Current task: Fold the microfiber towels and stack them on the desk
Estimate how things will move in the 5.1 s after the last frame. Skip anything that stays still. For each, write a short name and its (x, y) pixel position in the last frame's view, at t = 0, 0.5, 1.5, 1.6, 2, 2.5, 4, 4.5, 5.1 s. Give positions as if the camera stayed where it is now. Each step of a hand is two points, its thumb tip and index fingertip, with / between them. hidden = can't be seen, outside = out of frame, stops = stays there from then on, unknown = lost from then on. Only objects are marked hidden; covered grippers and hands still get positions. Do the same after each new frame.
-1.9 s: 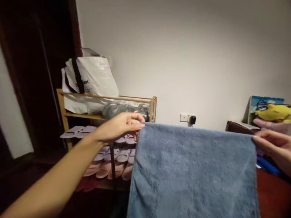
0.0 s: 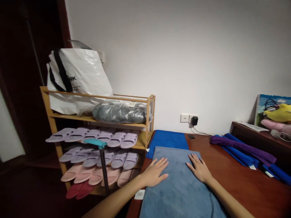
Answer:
gray-blue microfiber towel: (178, 183) (180, 188) (185, 203) (185, 203) (182, 205) (181, 209) outside (191, 191) (180, 173)
left hand: (168, 177)/(170, 163) outside/(175, 191) outside outside (171, 167)/(170, 155) (170, 176)/(169, 164) (140, 173)/(136, 171) (137, 134)/(134, 130) (153, 124)/(150, 126)
right hand: (187, 164)/(189, 156) (198, 210)/(194, 185) outside outside (189, 170)/(190, 159) (189, 182)/(189, 169) unknown

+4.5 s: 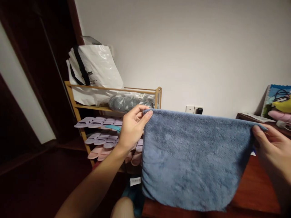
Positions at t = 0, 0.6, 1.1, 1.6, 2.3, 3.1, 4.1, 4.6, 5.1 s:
gray-blue microfiber towel: (193, 160) (184, 152) (178, 152) (178, 157) (179, 156) (181, 140) (178, 133) stops
left hand: (154, 113)/(150, 111) (162, 111)/(159, 112) (163, 121)/(162, 120) (171, 138)/(170, 134) (170, 173)/(173, 159) (179, 155)/(177, 145) (174, 143)/(174, 137) unknown
right hand: (252, 130)/(248, 126) (213, 118)/(210, 119) (198, 124)/(197, 126) (185, 139)/(186, 135) (189, 171)/(188, 157) (185, 155)/(188, 147) (238, 147)/(242, 145) (252, 142)/(252, 143) unknown

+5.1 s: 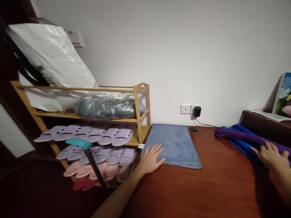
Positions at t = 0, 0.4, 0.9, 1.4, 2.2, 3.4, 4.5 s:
purple microfiber towel: (254, 141) (252, 140) (232, 180) (227, 162) (218, 192) outside outside
left hand: (164, 160)/(165, 150) (165, 160)/(165, 150) (164, 160)/(164, 150) (164, 160)/(164, 150) (175, 178)/(179, 164) outside outside/(181, 212)

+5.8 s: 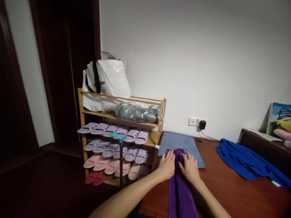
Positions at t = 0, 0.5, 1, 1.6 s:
purple microfiber towel: (181, 188) (181, 187) (184, 187) (205, 194)
left hand: (174, 163)/(176, 154) (177, 170)/(176, 161) stops
right hand: (180, 163)/(181, 154) (182, 168)/(180, 161) (189, 167)/(187, 160) (234, 182)/(228, 177)

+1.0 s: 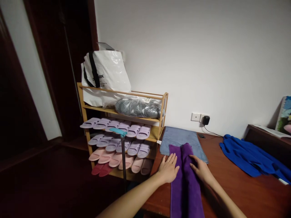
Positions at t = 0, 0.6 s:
purple microfiber towel: (186, 183) (207, 190)
right hand: (192, 163)/(189, 156) (238, 179)/(231, 173)

